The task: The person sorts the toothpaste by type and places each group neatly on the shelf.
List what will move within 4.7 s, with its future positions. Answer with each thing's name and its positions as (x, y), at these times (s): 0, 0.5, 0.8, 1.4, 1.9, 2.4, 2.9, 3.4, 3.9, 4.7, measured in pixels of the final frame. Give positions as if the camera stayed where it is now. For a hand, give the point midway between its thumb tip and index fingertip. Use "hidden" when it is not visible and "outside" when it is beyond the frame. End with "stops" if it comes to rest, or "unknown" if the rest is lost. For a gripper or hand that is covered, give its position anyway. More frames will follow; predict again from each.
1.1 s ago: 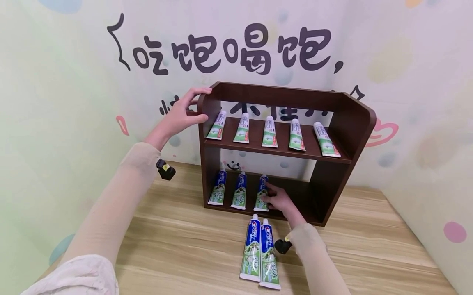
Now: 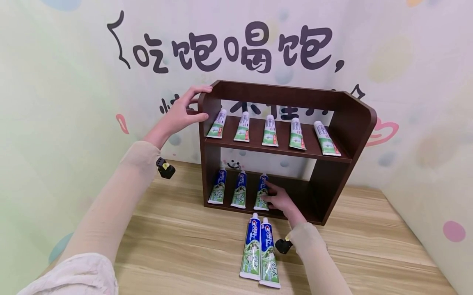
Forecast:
right hand: (263, 188) (267, 183) (271, 181) (273, 185) (272, 197) (269, 210) (266, 227) (263, 241) (260, 248) (264, 246)

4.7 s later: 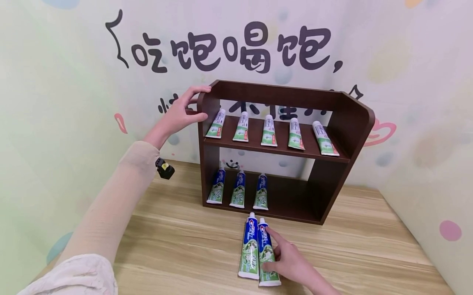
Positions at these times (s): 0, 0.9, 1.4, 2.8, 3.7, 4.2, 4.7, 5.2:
blue and green toothpaste tube: (267, 252) (269, 248) (272, 227) (282, 190) (282, 188) (284, 187) (284, 188) (284, 191)
right hand: (263, 246) (268, 240) (273, 221) (285, 187) (286, 185) (287, 184) (286, 185) (286, 188)

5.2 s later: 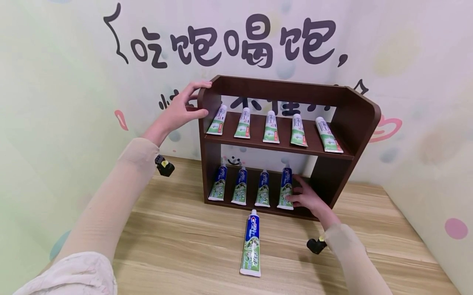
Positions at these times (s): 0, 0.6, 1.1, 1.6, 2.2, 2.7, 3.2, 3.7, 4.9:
right hand: (288, 185) (288, 188) (286, 190) (286, 192) (287, 194) (288, 195) (287, 197) stops

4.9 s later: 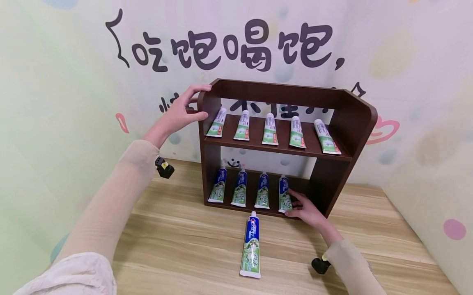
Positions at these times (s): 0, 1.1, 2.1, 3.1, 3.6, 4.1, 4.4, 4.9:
right hand: (286, 200) (281, 192) (266, 201) (256, 220) (252, 227) (249, 230) (246, 231) (244, 232)

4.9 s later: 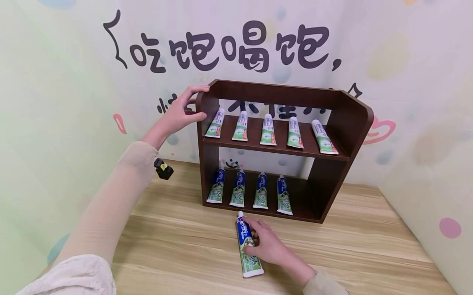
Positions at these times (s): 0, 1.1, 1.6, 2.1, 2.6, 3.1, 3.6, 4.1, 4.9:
blue and green toothpaste tube: (248, 245) (245, 245) (245, 245) (241, 243) (241, 243) (241, 244) (246, 234) (251, 224) (269, 199)
right hand: (242, 232) (237, 238) (239, 238) (242, 237) (242, 241) (243, 242) (251, 237) (255, 230) (273, 209)

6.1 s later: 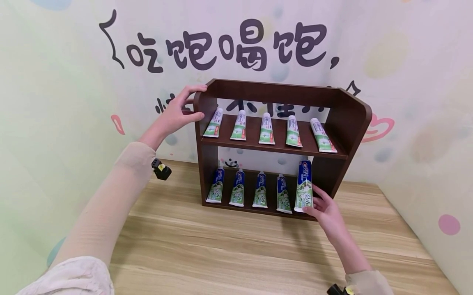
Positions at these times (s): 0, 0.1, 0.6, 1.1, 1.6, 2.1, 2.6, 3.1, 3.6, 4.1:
blue and green toothpaste tube: (305, 186) (305, 186) (307, 193) (306, 199) (307, 201) (306, 202) (307, 202) (306, 200) stops
right hand: (306, 195) (307, 196) (311, 202) (310, 208) (310, 212) (311, 217) (313, 217) (312, 216) (311, 213) (306, 211)

